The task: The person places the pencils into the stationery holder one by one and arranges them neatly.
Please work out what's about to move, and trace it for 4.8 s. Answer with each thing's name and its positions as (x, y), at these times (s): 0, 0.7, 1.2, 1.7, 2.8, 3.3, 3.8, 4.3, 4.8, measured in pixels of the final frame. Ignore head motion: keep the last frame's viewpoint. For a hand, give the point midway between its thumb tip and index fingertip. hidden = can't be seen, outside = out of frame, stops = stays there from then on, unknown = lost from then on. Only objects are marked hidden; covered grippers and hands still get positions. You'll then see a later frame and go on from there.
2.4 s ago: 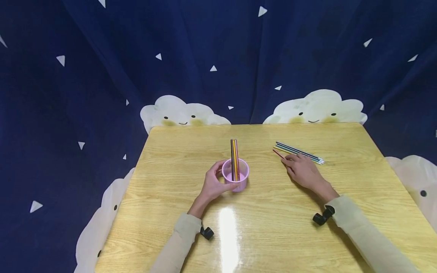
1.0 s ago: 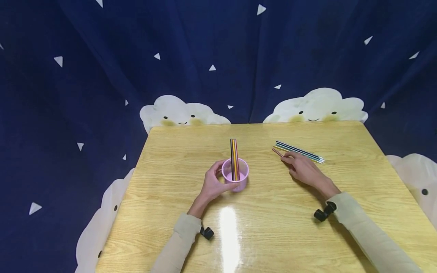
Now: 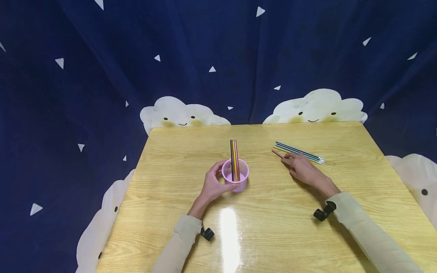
red pencil: (291, 164) (290, 161) (287, 155) (282, 151) (260, 143) (247, 147) (244, 155) (244, 159) (241, 161)
right hand: (288, 163) (289, 160) (287, 156) (281, 150) (261, 147) (248, 152) (246, 159) (244, 163) (242, 164)

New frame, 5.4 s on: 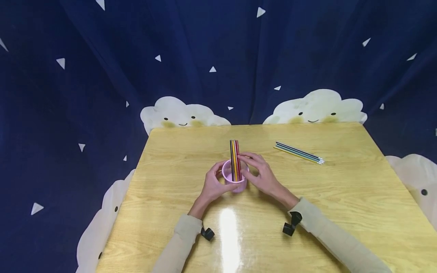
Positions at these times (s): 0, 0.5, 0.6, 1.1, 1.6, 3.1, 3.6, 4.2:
right hand: (242, 164) (254, 158) (257, 157) (276, 157) (286, 158) stops

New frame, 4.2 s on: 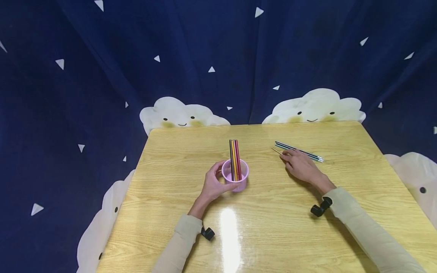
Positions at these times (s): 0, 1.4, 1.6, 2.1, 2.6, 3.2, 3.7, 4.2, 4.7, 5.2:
yellow pencil: (293, 162) (292, 161) (291, 161) (292, 161) (291, 161) (291, 162) (284, 157) (276, 153) (260, 140) (246, 150)
right hand: (284, 158) (284, 158) (284, 158) (285, 159) (285, 160) (286, 159) (282, 153) (276, 147) (262, 136) (248, 150)

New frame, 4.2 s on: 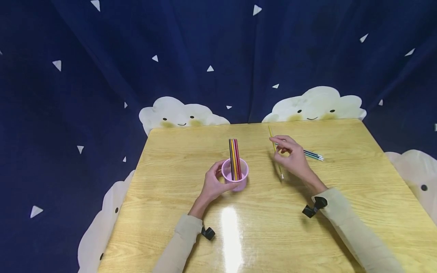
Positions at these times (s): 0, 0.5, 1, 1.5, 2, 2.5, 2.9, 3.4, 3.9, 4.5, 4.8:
yellow pencil: (275, 152) (259, 140) (245, 149) (243, 157) stops
right hand: (276, 146) (261, 136) (247, 149) (244, 155) (242, 158) (251, 155) (266, 151) (283, 150) (289, 153) stops

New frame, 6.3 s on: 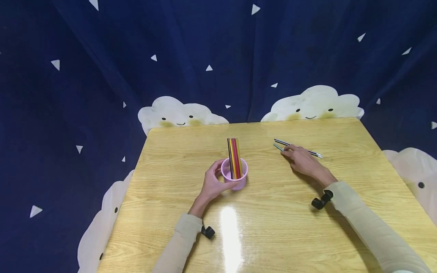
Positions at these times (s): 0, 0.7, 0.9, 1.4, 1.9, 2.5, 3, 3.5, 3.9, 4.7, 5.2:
teal pencil: (292, 157) (292, 157) (291, 157) (279, 155) (271, 152) (262, 142) (246, 146) (243, 155) (242, 157) stops
right hand: (287, 156) (287, 156) (287, 156) (278, 152) (270, 148) (263, 141) (248, 147) (244, 156) (242, 158) (242, 158) (253, 154)

